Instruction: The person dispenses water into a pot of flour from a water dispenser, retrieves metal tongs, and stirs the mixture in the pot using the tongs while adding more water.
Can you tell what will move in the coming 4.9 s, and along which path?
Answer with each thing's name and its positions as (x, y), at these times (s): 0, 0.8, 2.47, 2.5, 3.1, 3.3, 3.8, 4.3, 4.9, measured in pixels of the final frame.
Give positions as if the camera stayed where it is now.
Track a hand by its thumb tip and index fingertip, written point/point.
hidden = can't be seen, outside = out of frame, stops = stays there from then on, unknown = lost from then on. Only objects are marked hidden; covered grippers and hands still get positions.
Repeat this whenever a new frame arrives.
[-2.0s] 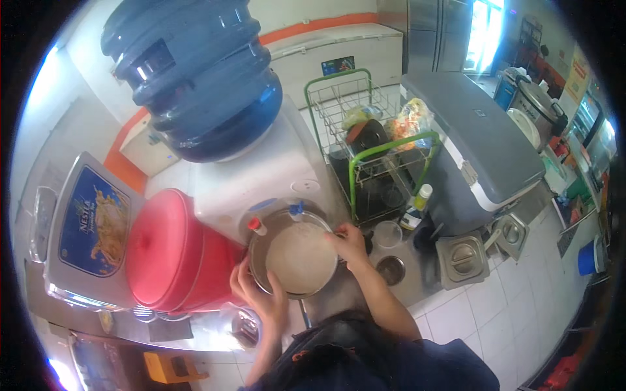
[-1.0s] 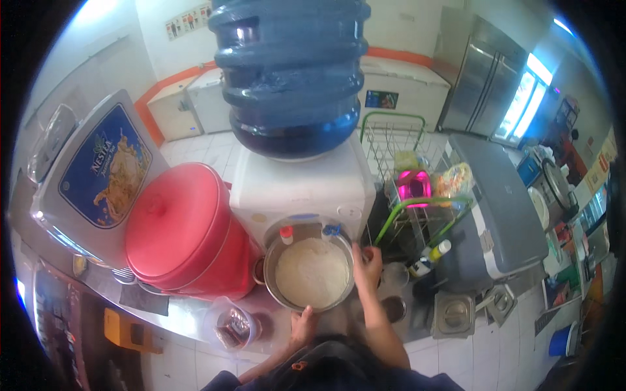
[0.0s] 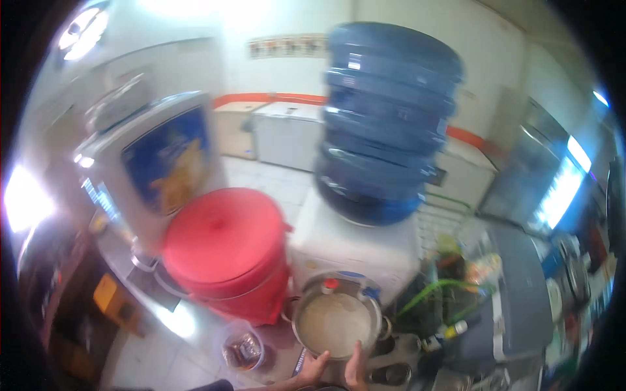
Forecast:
left hand: (327, 352)/(321, 345) (340, 356)/(317, 338) (300, 341)/(305, 334) (300, 342)/(305, 334) (291, 339)/(307, 335) (293, 341)/(306, 335) (292, 340)/(306, 335) (293, 338)/(307, 335) (330, 360)/(311, 340)
right hand: (350, 344)/(356, 339) (362, 338)/(352, 332) (373, 337)/(365, 331) (372, 337)/(365, 330) (366, 345)/(361, 339) (366, 344)/(362, 337) (368, 339)/(363, 333) stops

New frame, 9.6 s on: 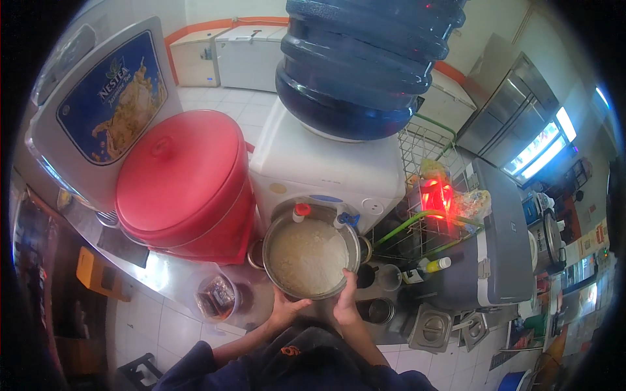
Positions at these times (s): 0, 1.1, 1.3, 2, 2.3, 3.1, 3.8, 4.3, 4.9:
left hand: (311, 302)/(286, 273) (276, 278)/(289, 269) (269, 268)/(283, 261) (269, 270)/(281, 262) (270, 273)/(281, 262) (272, 274)/(281, 263) (275, 272)/(283, 263) (278, 267)/(281, 256) (283, 282)/(283, 270)

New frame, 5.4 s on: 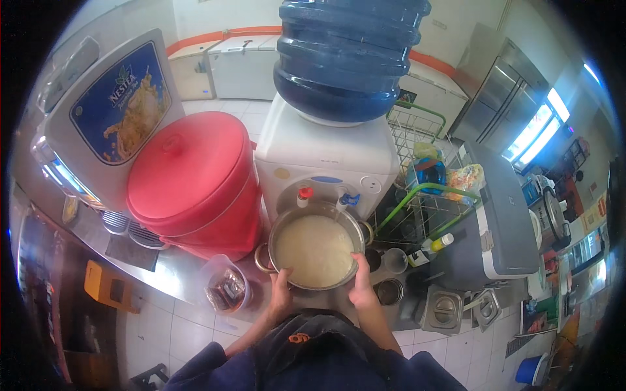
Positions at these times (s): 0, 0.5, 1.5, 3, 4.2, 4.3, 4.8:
steel pot of flour mixture: (316, 246) (315, 246) (313, 243) (313, 247) (313, 286) stops
left hand: (288, 269)/(281, 257) (286, 267)/(280, 257) (285, 264)/(280, 258) (285, 269)/(294, 262) (278, 309)/(278, 302) (275, 312)/(279, 310) (361, 339)/(354, 341)
right hand: (355, 254)/(342, 251) (354, 253)/(343, 250) (350, 216)/(362, 202) (317, 212)/(319, 201) (347, 349)/(345, 343) (350, 357)/(348, 353) outside

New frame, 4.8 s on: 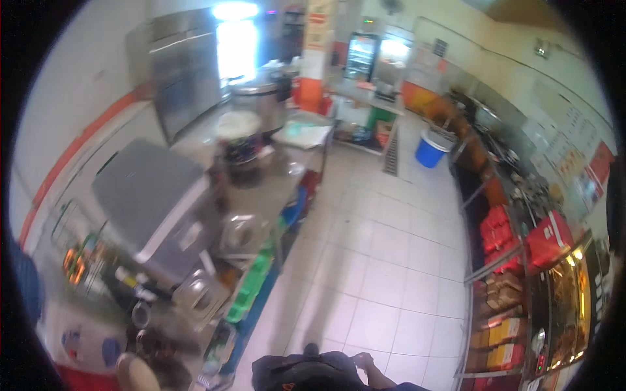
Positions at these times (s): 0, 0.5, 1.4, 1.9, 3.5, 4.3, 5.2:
metal tongs: hidden hidden (390, 82) (390, 82) (446, 123) (432, 174) (377, 372)
left hand: (238, 353)/(239, 359) (316, 261)/(312, 267) (387, 170)/(385, 172) (387, 123)/(385, 122) (446, 119)/(444, 122) (448, 168)/(453, 169) (387, 376)/(369, 386)
right hand: (354, 358)/(354, 359) (392, 304)/(392, 307) (434, 197)/(435, 200) (426, 156)/(424, 159) (430, 143)/(426, 137) (439, 171)/(428, 187) (382, 337)/(364, 359)

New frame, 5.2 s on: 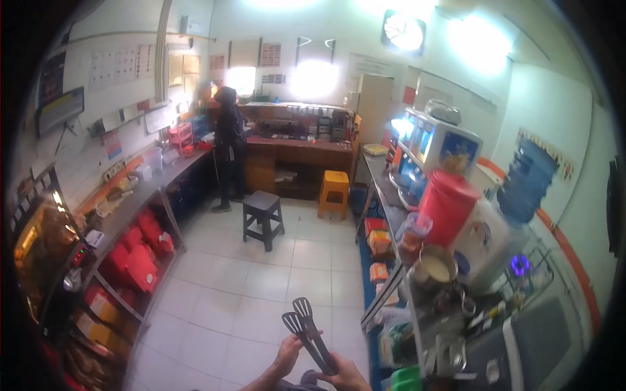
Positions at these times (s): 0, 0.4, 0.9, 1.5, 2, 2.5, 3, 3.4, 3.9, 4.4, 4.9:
metal tongs: (313, 341) (350, 249) (376, 199) (421, 218) (459, 260) (462, 273) (433, 272) (439, 263) (441, 265) (452, 263) (456, 255)
left hand: (307, 337)/(314, 329) (324, 265)/(335, 267) (291, 308)/(288, 315) (351, 227)/(350, 229) (407, 254)/(406, 259) (425, 248)/(425, 253) stops
right hand: (315, 376)/(322, 354) (347, 265)/(348, 267) (377, 205)/(376, 211) (416, 224)/(422, 228) (457, 258)/(459, 261) (456, 270)/(457, 273) (436, 269)/(436, 276) (441, 263)/(441, 267) (443, 264)/(445, 268) (452, 262)/(453, 262) (459, 253)/(459, 255)

